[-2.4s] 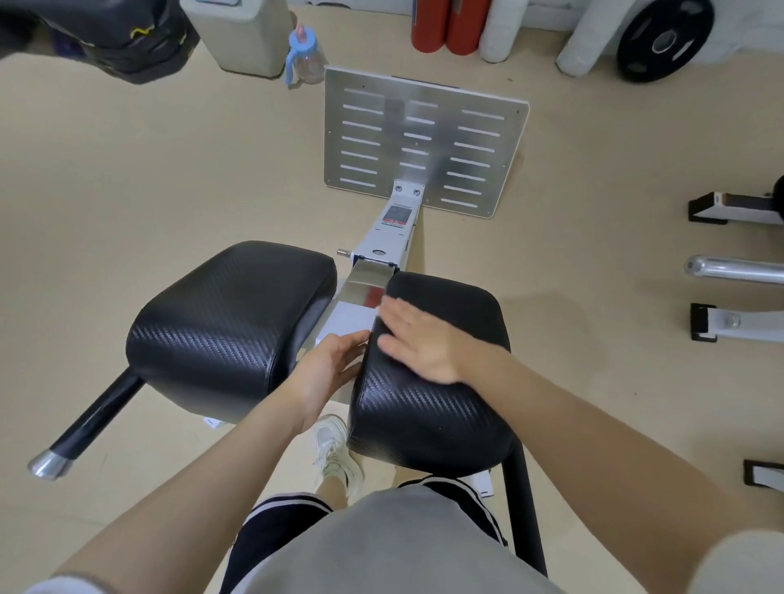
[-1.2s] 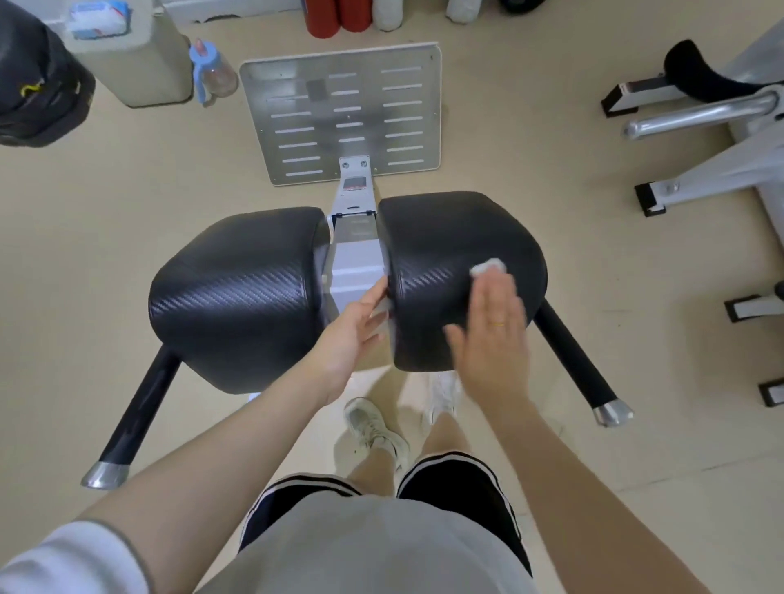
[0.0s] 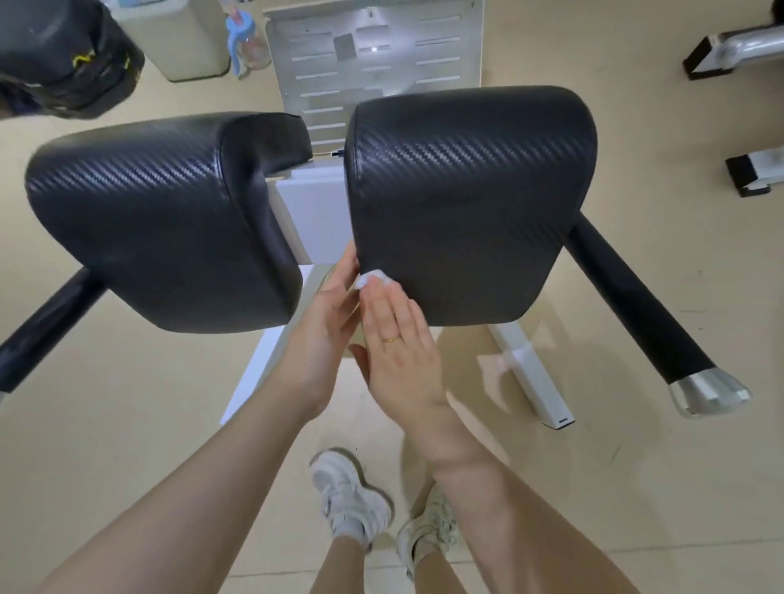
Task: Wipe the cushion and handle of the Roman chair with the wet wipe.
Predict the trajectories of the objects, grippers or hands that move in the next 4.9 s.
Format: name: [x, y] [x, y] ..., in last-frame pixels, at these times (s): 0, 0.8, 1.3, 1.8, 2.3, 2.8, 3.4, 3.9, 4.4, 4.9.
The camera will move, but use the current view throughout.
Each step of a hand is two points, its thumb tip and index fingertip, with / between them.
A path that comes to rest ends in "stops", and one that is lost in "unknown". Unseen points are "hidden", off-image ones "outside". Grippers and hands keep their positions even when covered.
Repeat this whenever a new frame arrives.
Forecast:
white wet wipe: [372, 280] [383, 294] [411, 199] [511, 126] [542, 183] [501, 252] [356, 42] [355, 89] [355, 123] [463, 92]
left hand: [354, 269]/[368, 235] [358, 273]/[366, 234] [352, 272]/[360, 228] [370, 268]/[357, 220] [372, 262]/[361, 216] [353, 250]/[360, 210] [374, 116]/[353, 115] [378, 120]/[322, 129] [376, 99]/[339, 135] [399, 86]/[393, 91]
right hand: [361, 329]/[368, 279] [390, 338]/[380, 296] [402, 266]/[404, 207] [485, 214]/[505, 132] [516, 247]/[529, 193] [510, 268]/[486, 252] [373, 25]/[351, 33] [341, 108]/[357, 144] [341, 106]/[361, 142] [464, 98]/[456, 109]

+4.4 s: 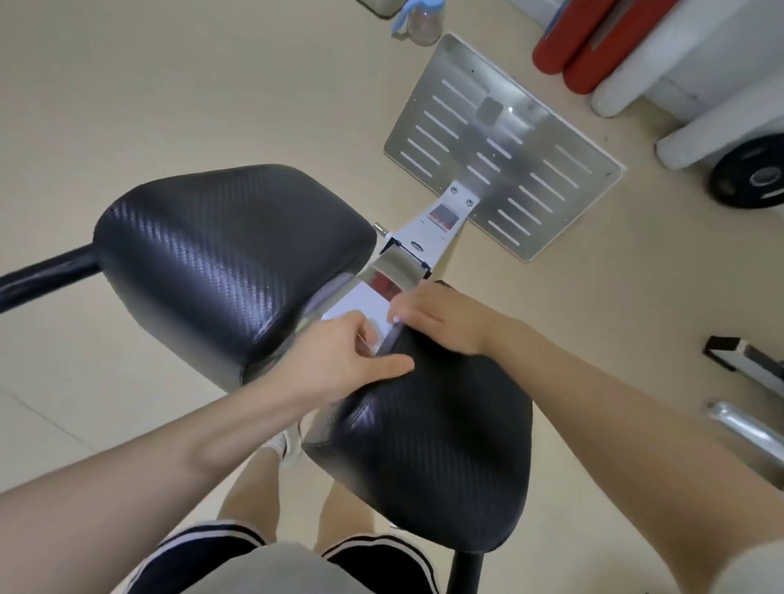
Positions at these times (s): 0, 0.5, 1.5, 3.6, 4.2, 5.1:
white wet wipe: [396, 320] [505, 321] [537, 445] [281, 498] [303, 550] outside
left hand: [411, 357]/[371, 341] [444, 332]/[445, 311] [435, 335]/[441, 336] [288, 444]/[320, 430] [203, 373]/[230, 401] outside
right hand: [394, 308]/[392, 328] [502, 324]/[489, 330] [525, 444]/[527, 433] [285, 492]/[272, 527] [280, 477]/[263, 477] outside

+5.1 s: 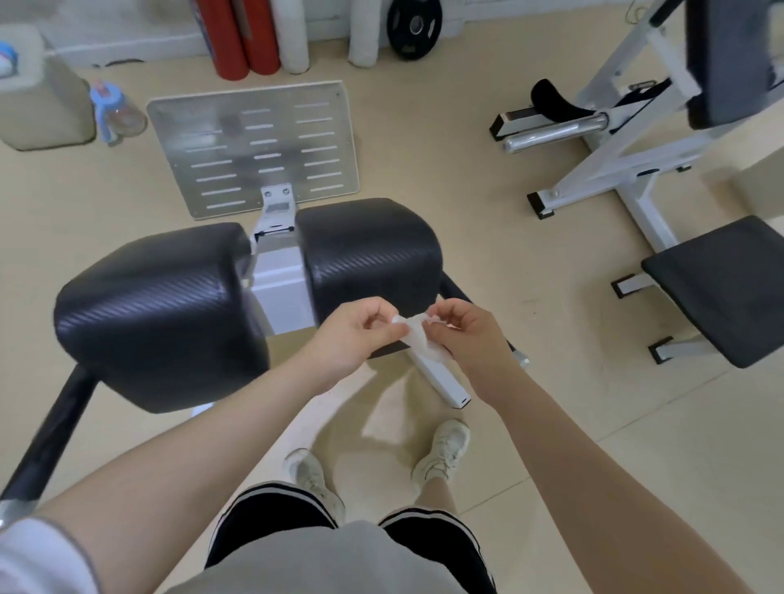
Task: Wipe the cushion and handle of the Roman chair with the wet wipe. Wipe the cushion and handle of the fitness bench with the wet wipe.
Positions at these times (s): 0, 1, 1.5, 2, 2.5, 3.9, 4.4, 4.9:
white wet wipe: [418, 333] [451, 273] [517, 361] [438, 274] [490, 357] [717, 360] outside outside
left hand: [408, 325]/[400, 333] [478, 323]/[453, 304] [464, 321]/[462, 303] [430, 332]/[449, 330] [449, 326]/[462, 324] [709, 351]/[710, 360] outside outside
right hand: [424, 320]/[423, 317] [450, 271]/[443, 274] [522, 352]/[510, 362] [440, 262]/[432, 264] [489, 349]/[482, 357] [704, 346]/[716, 351] outside outside

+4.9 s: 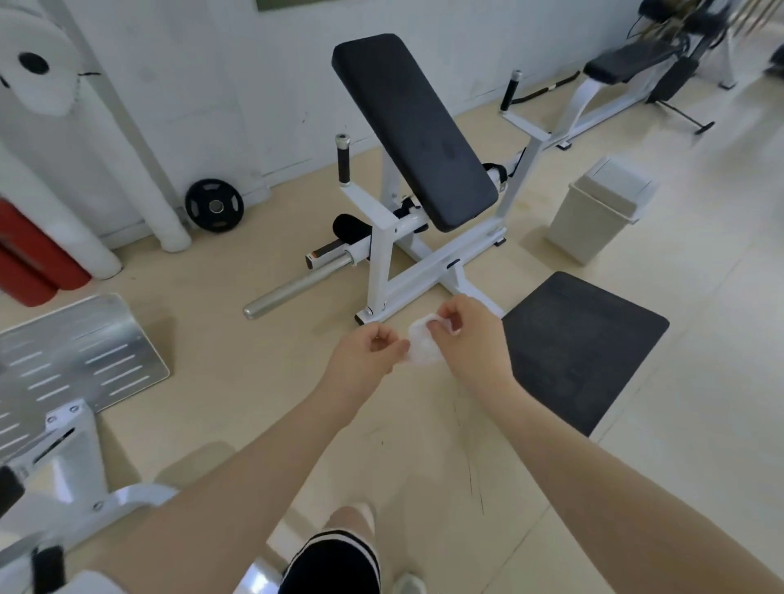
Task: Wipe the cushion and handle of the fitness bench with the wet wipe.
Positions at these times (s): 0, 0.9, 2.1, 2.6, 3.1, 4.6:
white wet wipe: [424, 340] [474, 135] [395, 69] [353, 48] [357, 79] [368, 58]
left hand: [406, 342]/[402, 347] [450, 116]/[460, 123] [381, 87]/[361, 74] [381, 107]/[353, 79] stops
right hand: [438, 315]/[438, 315] [477, 132]/[475, 128] [392, 65]/[389, 61] [352, 43]/[347, 47] [365, 80]/[360, 81] [374, 75]/[363, 67]

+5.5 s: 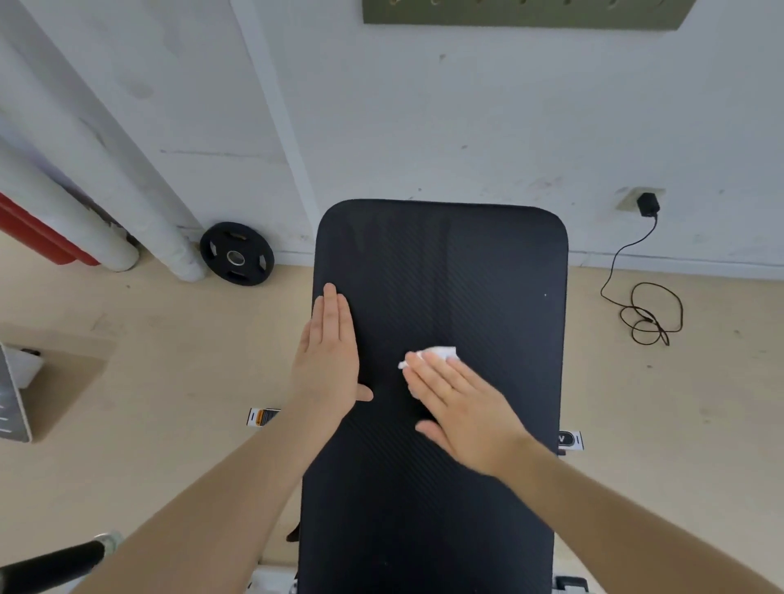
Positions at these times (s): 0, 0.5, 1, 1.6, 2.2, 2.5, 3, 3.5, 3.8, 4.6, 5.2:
white wet wipe: [431, 358] [481, 288] [520, 223] [535, 343] [500, 511] [485, 369] [449, 502] [414, 473] [399, 424] [338, 388] [343, 577]
left hand: [375, 387]/[336, 289] [425, 402]/[367, 311] [449, 417]/[380, 340] [447, 424]/[379, 343] [436, 456]/[365, 388] [396, 503]/[329, 438] [374, 510]/[336, 434] [370, 514]/[335, 435] [354, 506]/[335, 435] [329, 528]/[302, 444] outside/[276, 491]
right hand: [417, 423]/[415, 369] [459, 343]/[464, 291] [491, 268]/[498, 222] [527, 401]/[514, 349] [502, 585]/[480, 522] [467, 426]/[465, 373] [454, 570]/[436, 511] [411, 545]/[397, 483] [399, 483]/[388, 427] [338, 444]/[328, 391] outside/[332, 583]

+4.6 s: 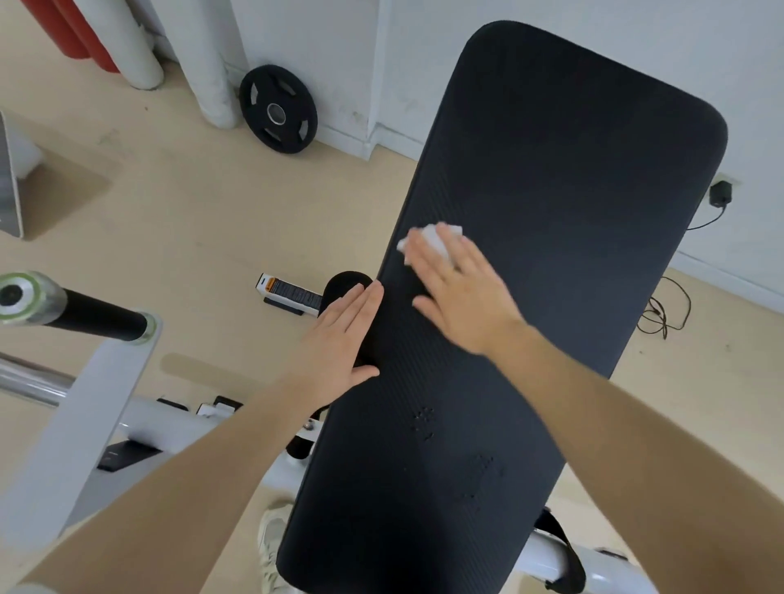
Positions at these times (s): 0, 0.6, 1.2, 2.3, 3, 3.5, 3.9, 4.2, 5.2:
white wet wipe: [430, 240] [373, 421] [348, 448] [460, 375] [473, 415] [461, 506] [563, 359] [510, 489] outside
left hand: [379, 371]/[377, 284] [342, 423]/[335, 323] [329, 451]/[338, 372] [348, 495]/[368, 396] [356, 494]/[392, 408] [396, 471]/[422, 415] [449, 499]/[459, 428] [446, 499]/[460, 433] [423, 548]/[420, 473]
right hand: [415, 294]/[415, 242] [360, 485]/[360, 423] [327, 504]/[335, 445] [429, 419]/[451, 366] [447, 462]/[464, 409] [441, 565]/[446, 504] [525, 401]/[547, 353] [484, 545]/[497, 485] outside

